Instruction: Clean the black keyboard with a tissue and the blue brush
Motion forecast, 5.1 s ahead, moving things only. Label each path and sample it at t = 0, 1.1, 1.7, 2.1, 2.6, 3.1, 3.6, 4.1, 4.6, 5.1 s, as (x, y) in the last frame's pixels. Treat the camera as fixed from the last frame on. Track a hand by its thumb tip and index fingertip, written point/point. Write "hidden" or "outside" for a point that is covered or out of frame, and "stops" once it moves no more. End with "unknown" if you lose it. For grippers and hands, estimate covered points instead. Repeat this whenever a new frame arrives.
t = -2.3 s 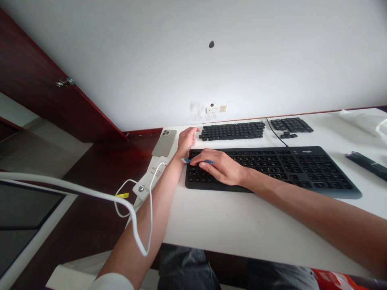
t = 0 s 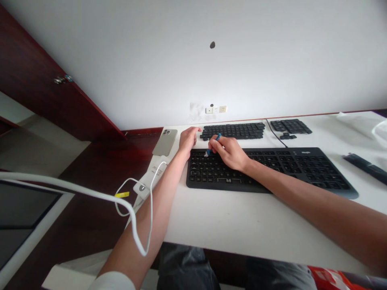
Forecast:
small blue brush: (212, 145) (195, 187) (191, 197) (188, 202) (217, 143) (221, 138) (220, 144) (220, 145) (217, 148) (217, 150)
right hand: (211, 141)/(212, 152) (195, 195)/(187, 194) (192, 206)/(183, 204) (192, 210)/(181, 208) (216, 134)/(215, 141) (222, 132)/(222, 137) (220, 136)/(219, 147) (219, 138)/(219, 148) (217, 141)/(214, 151) (217, 146)/(214, 155)

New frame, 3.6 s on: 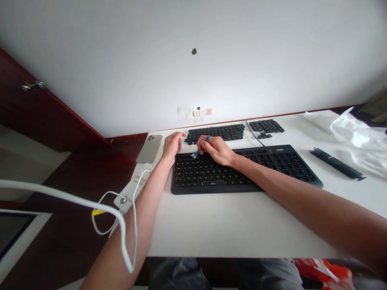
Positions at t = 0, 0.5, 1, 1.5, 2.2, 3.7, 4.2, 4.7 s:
small blue brush: (201, 147) (202, 148) (199, 151) (199, 154) (197, 155) (200, 150) (199, 148) (196, 152)
right hand: (201, 140)/(202, 150) (201, 142)/(201, 152) (198, 145)/(196, 155) (197, 150)/(196, 159) (197, 149)/(197, 158) (197, 144)/(200, 155) (198, 144)/(200, 155) (196, 147)/(196, 156)

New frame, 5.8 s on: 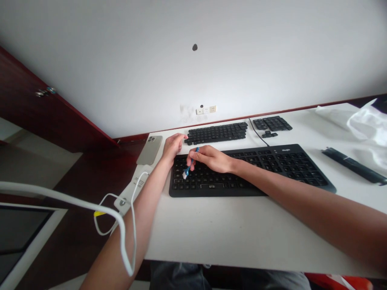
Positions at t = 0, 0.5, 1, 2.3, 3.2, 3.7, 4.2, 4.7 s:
small blue brush: (190, 164) (189, 165) (186, 168) (186, 174) (189, 164) (198, 150) (197, 150) (201, 147)
right hand: (187, 153)/(188, 166) (186, 160)/(188, 171) (183, 169)/(183, 172) (183, 169)/(184, 180) (187, 159)/(189, 170) (194, 142)/(201, 157) (195, 142)/(200, 157) (198, 136)/(202, 151)

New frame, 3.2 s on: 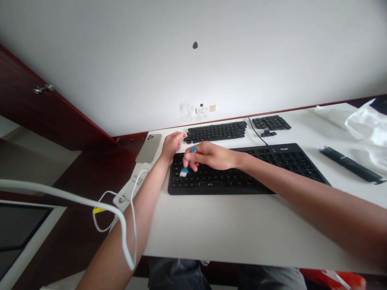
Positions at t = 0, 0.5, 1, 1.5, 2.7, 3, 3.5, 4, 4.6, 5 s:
small blue brush: (188, 162) (197, 148) (196, 148) (200, 146) (196, 148) (199, 147) (198, 146) (202, 145) (206, 143) (202, 146)
right hand: (186, 157)/(188, 168) (193, 140)/(200, 156) (194, 140)/(199, 155) (197, 134)/(201, 150) (195, 140)/(195, 153) (197, 139)/(196, 153) (196, 143)/(192, 151) (202, 134)/(201, 150) (204, 130)/(207, 148) (199, 135)/(203, 152)

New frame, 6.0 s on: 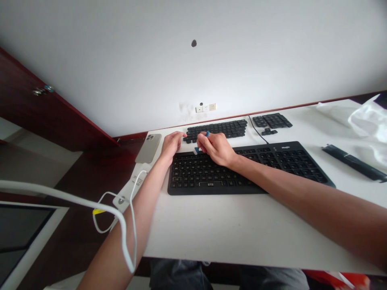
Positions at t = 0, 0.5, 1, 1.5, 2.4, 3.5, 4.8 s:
right hand: (198, 134)/(203, 150) (199, 133)/(204, 148) (197, 135)/(204, 151) (195, 136)/(203, 152) (195, 139)/(198, 155) (194, 141)/(197, 157) (195, 141)/(203, 156)

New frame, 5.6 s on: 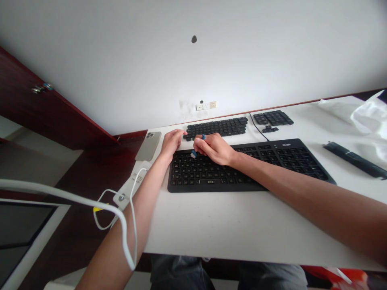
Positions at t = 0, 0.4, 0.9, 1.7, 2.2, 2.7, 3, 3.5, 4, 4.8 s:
right hand: (194, 139)/(200, 155) (194, 140)/(199, 155) (195, 139)/(199, 154) (194, 140)/(198, 155) (193, 142)/(198, 157) (195, 140)/(202, 156) (195, 138)/(201, 155) (195, 140)/(199, 155) (193, 141)/(199, 155) (189, 150)/(195, 155)

